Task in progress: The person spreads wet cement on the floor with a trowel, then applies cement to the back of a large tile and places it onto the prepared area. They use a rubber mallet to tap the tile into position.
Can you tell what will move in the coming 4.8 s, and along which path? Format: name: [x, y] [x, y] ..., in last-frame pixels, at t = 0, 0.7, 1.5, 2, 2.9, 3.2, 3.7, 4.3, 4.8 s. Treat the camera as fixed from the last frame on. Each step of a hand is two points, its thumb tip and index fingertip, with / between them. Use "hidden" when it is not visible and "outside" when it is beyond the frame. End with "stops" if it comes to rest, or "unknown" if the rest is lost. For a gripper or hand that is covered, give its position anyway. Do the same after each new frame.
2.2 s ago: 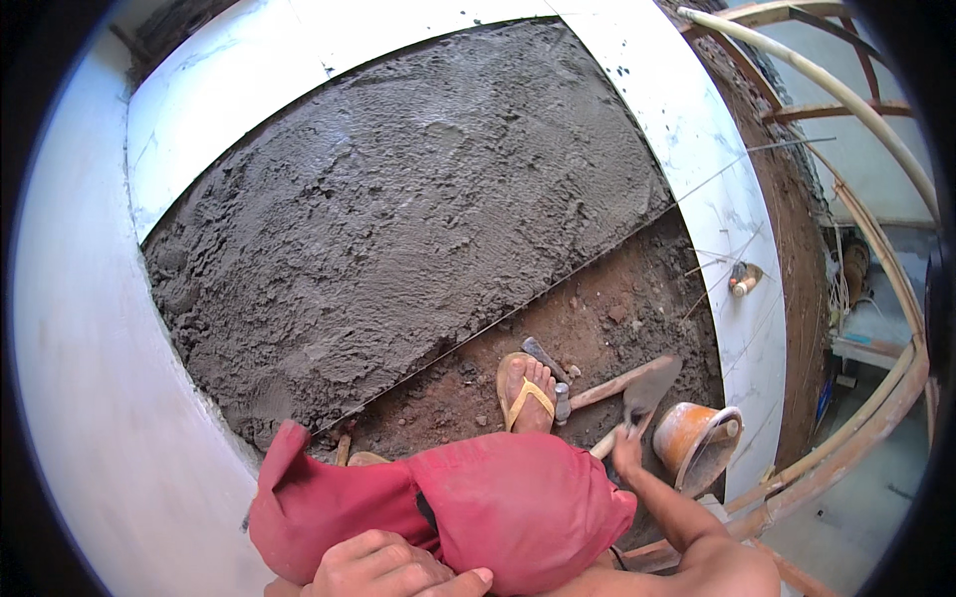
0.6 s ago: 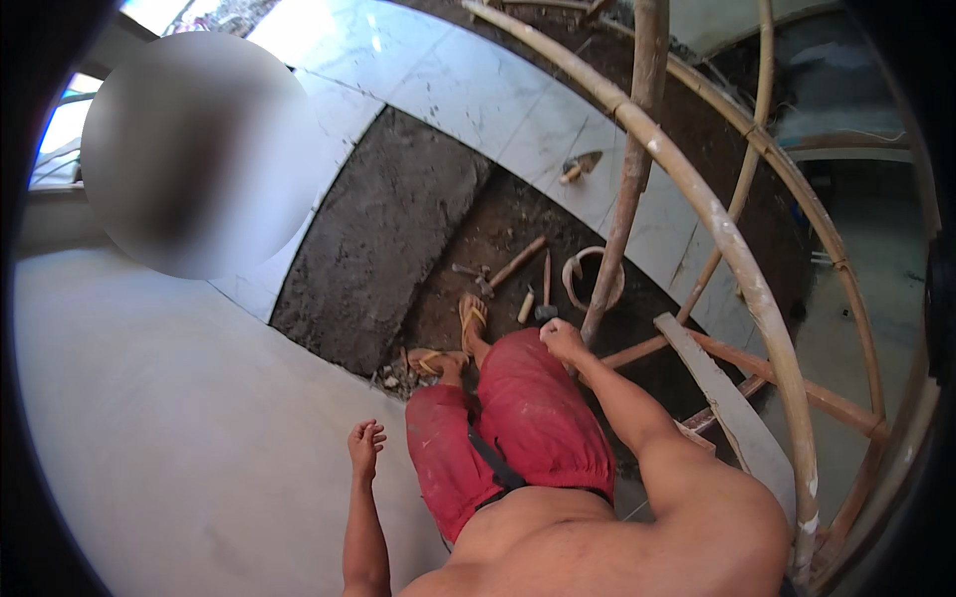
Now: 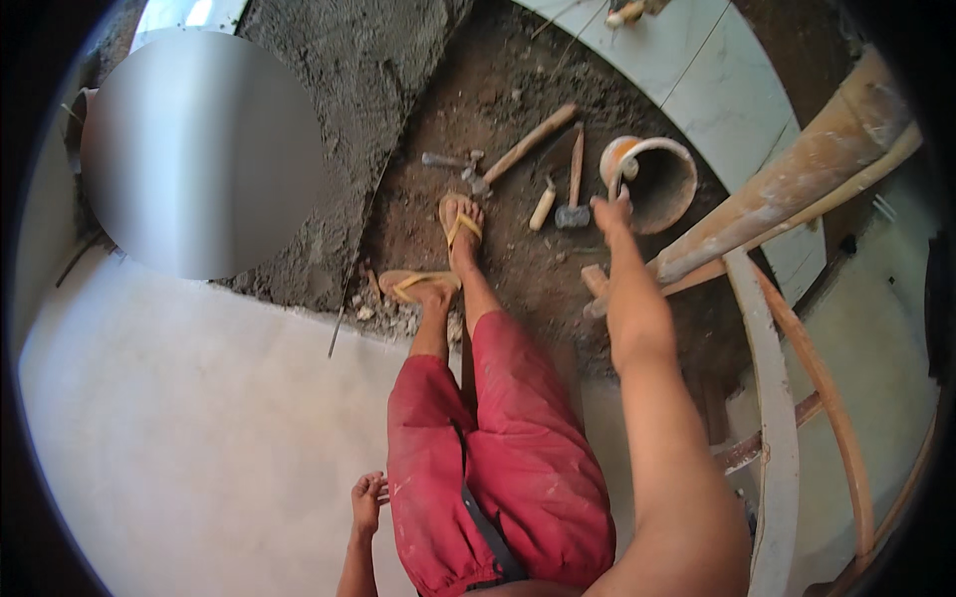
large square tile with brown ribbed back: hidden hidden [503, 411] [483, 421] [484, 392] [461, 405] [415, 463] [410, 434] [459, 404]
left hand: [376, 474]/[380, 471] [421, 489]/[426, 484] [535, 456]/[512, 460] [532, 448]/[508, 458] [546, 442]/[549, 437] [529, 451]/[528, 446] [462, 524]/[451, 517] [335, 514]/[335, 503] [372, 464]/[377, 450]
right hand: [598, 199]/[623, 189] [599, 235]/[610, 216] [557, 317]/[554, 302] [490, 459]/[468, 445] [495, 451]/[479, 423] [469, 466]/[449, 435] [462, 329]/[463, 307] [479, 270]/[483, 263] [538, 274]/[549, 273]

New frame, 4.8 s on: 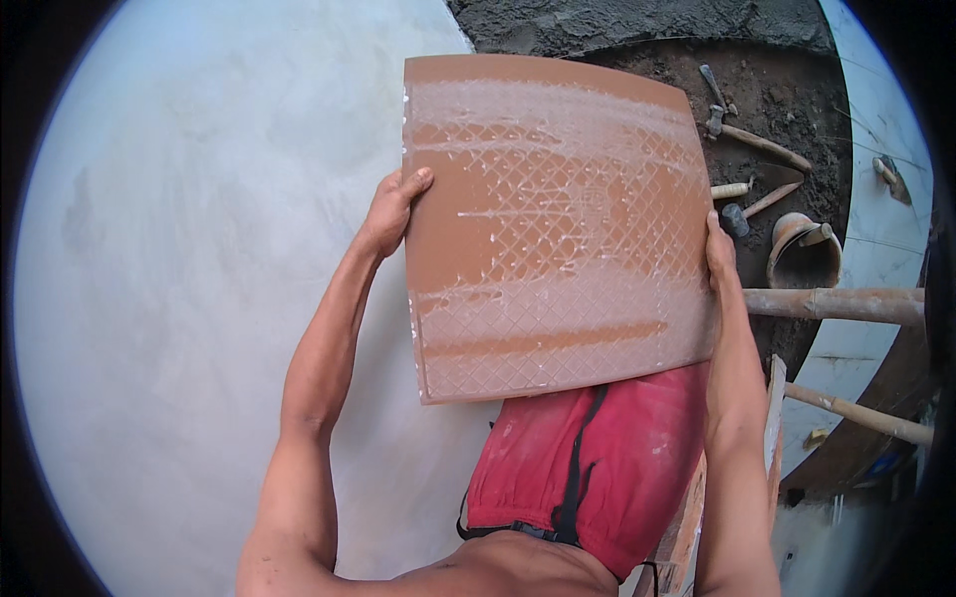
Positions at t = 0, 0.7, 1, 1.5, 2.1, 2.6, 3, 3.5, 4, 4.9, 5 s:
large square tile with brown ribbed back: [560, 224] [595, 183] [625, 79] [705, 119] [628, 114] [627, 141] [604, 155] [584, 191] [581, 200] [560, 202] [564, 202]
orange cement bucket: [804, 254] [804, 254] [804, 254] [804, 254] [804, 254] [804, 254] [807, 264] [795, 219] [721, 159] [704, 169] [703, 168]
cement-coated trowel with wooden handle: [813, 237] [813, 237] [813, 237] [813, 237] [813, 237] [813, 237] [813, 237] [796, 188] [698, 178] [698, 192] [709, 199]
left hand: [427, 171]/[440, 171] [421, 178]/[441, 173] [458, 154]/[510, 139] [485, 226]/[514, 201] [572, 343]/[570, 300] [581, 250]/[581, 236] [574, 245]/[576, 235] [565, 292]/[564, 276] [553, 284]/[554, 269] [542, 276]/[539, 271] [548, 277]/[545, 274]
right hand: [713, 212]/[703, 226] [769, 195]/[761, 212] [866, 153]/[870, 196] [525, 537]/[626, 551] [569, 285]/[604, 278] [568, 207]/[573, 192] [788, 224]/[807, 250] [806, 241]/[803, 247] [767, 215]/[758, 226] [689, 188]/[698, 201] [699, 203]/[709, 213]

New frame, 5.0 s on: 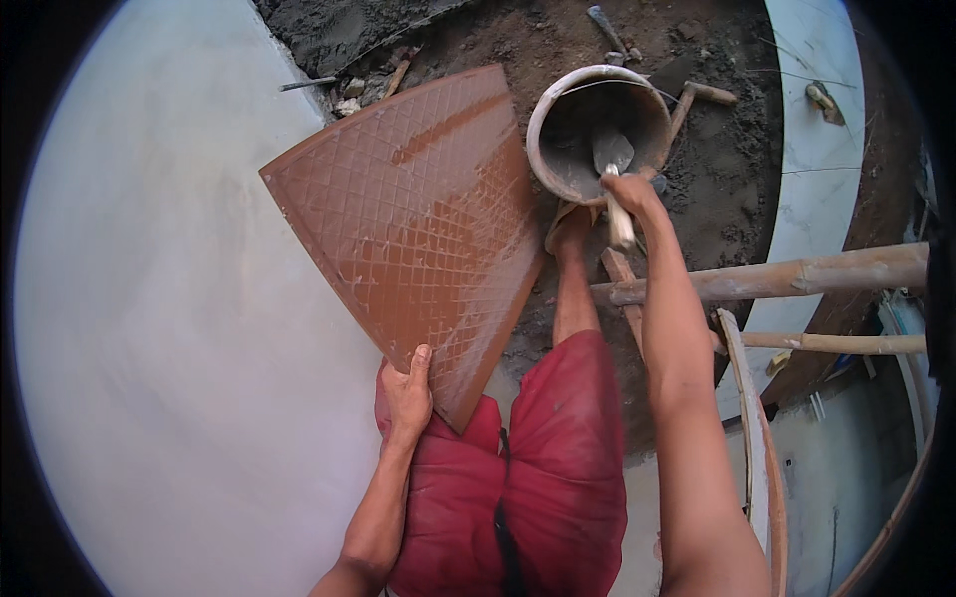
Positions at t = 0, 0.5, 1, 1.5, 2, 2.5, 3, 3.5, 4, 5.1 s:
large square tile with brown ribbed back: [423, 231] [422, 259] [400, 249] [394, 249] [394, 249] [394, 249] [394, 249] [394, 249] [394, 249] [387, 270]
orange cement bucket: [599, 134] [595, 133] [595, 133] [595, 133] [600, 136] [611, 165] [612, 166] [616, 168] [616, 170] [599, 151]
cement-coated trowel with wooden handle: [612, 170] [631, 148] [611, 149] [620, 165] [626, 104] [639, 181] [624, 212] [641, 190] [610, 195] [446, 261]
left hand: [425, 346]/[422, 338] [425, 366]/[420, 357] [411, 353]/[412, 347] [425, 371]/[378, 352] [548, 135]/[541, 125] [563, 149]/[558, 136] [569, 165]/[570, 134] [585, 162]/[594, 129] [583, 160]/[592, 130] [306, 288]/[289, 253]
right hand: [602, 179]/[616, 186] [646, 168]/[654, 164] [624, 168]/[634, 167] [637, 182]/[652, 177] [627, 119]/[639, 117] [637, 210]/[647, 206] [631, 235]/[644, 231] [666, 207]/[673, 200] [619, 207]/[624, 201] [471, 298]/[477, 279]

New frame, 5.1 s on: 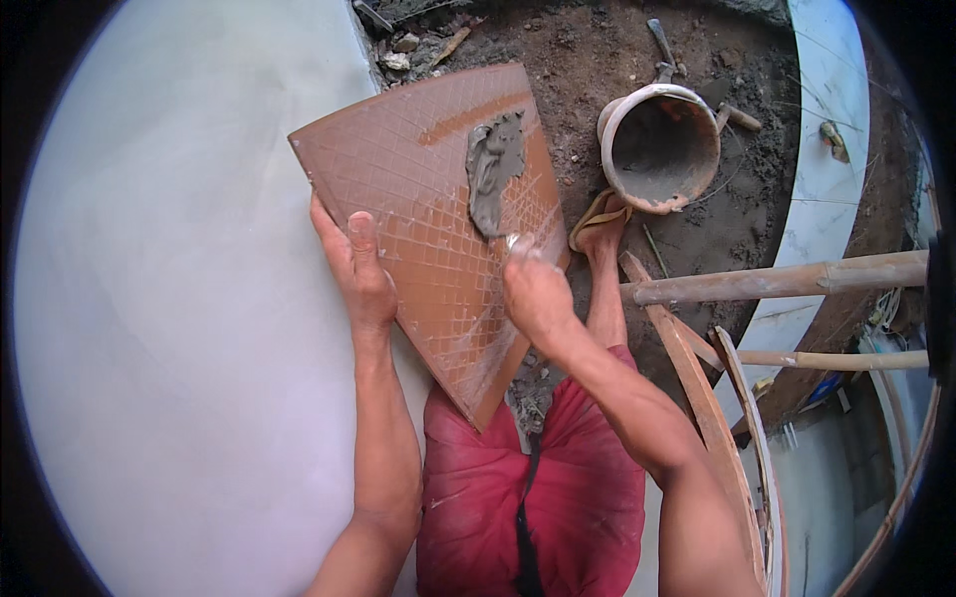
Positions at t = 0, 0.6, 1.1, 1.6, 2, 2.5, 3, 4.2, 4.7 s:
cement-coated trowel with wooden handle: [497, 231] [527, 212] [491, 240] [529, 233] [514, 166] [528, 143] [496, 259] [460, 299] [501, 222]
left hand: [357, 212]/[327, 178] [342, 219]/[332, 181] [323, 238]/[325, 189] [325, 233]/[331, 182] [305, 248]/[318, 193] [300, 246]/[317, 192] unknown
right hand: [519, 276]/[525, 256] [545, 237]/[547, 222] [516, 265]/[521, 244] [554, 251]/[555, 234] [542, 195]/[534, 168] [551, 165]/[552, 153] [541, 275]/[532, 251] [484, 350]/[499, 314] [525, 260]/[530, 240]

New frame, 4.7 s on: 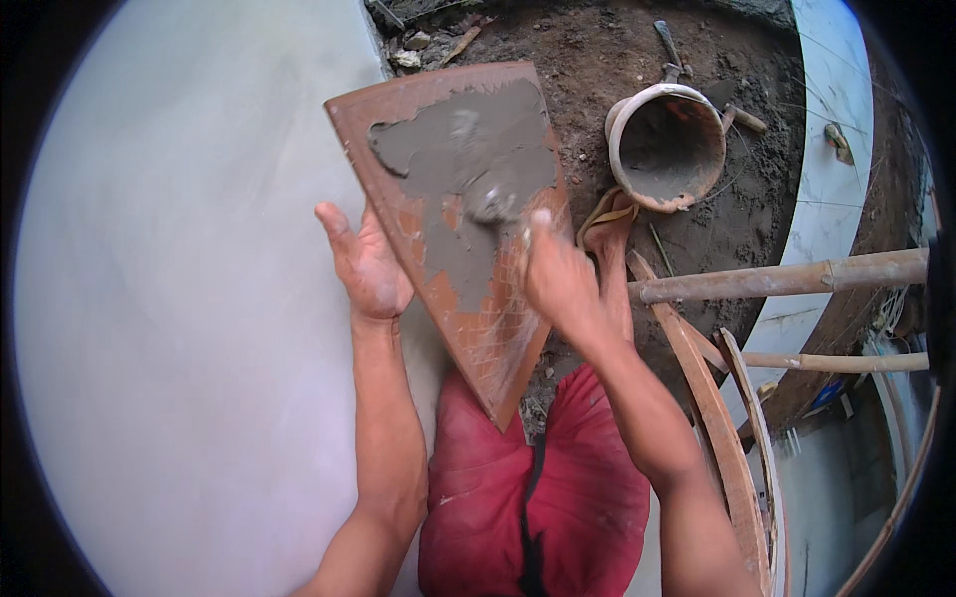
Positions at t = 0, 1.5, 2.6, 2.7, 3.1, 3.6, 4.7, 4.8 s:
cement-coated trowel with wooden handle: [512, 215] [704, 157] [566, 307] [560, 325] [567, 274] [558, 320] [532, 328] [520, 342]
left hand: [312, 208]/[400, 165] [389, 314]/[405, 281] unknown
right hand: [535, 254]/[541, 234] [702, 179]/[707, 175] [542, 340]/[558, 329] [534, 360]/[549, 344] [576, 288]/[584, 287] [569, 332]/[571, 345] [546, 343]/[543, 335] [536, 361]/[532, 351]

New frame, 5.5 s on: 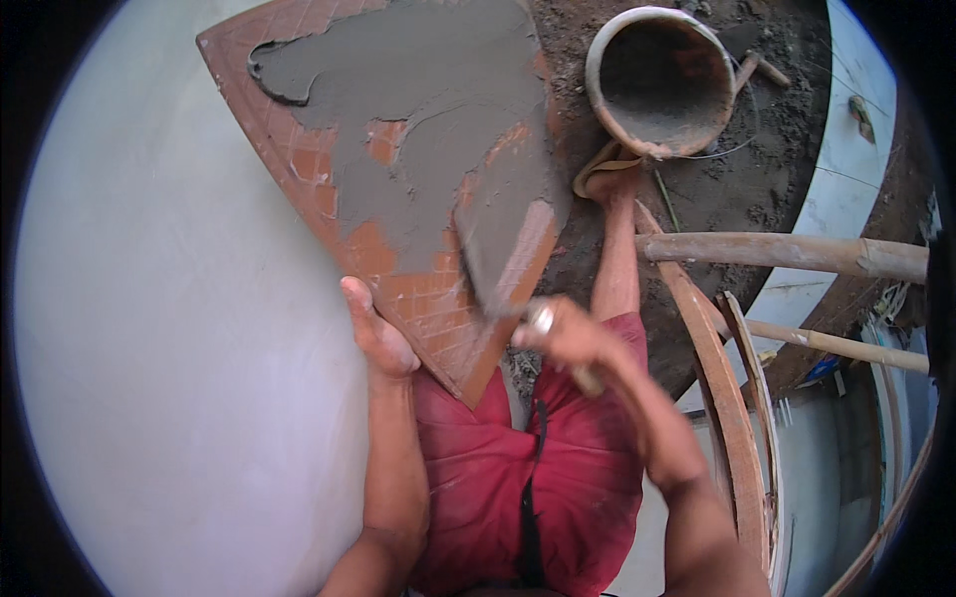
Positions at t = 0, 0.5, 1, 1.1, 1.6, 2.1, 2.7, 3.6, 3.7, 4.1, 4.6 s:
large square tile with brown ribbed back: [411, 164] [410, 164] [409, 172] [409, 173] [455, 175] [480, 189] [516, 207] [490, 207] [501, 212] [603, 241] [541, 233]
cement-coated trowel with wooden handle: [496, 306] [557, 263] [493, 405] [561, 313] [517, 361] [504, 462] [534, 447] [553, 476] [598, 438] [584, 436] [649, 409]
right hand: [517, 333]/[514, 320] [559, 289]/[569, 297] [510, 429]/[507, 417] [557, 342]/[560, 348] [533, 399]/[541, 401] [530, 498]/[529, 495] [567, 465]/[553, 486] [577, 508]/[563, 506] [571, 499]/[573, 471] [499, 494]/[565, 450] [626, 478]/[631, 448]

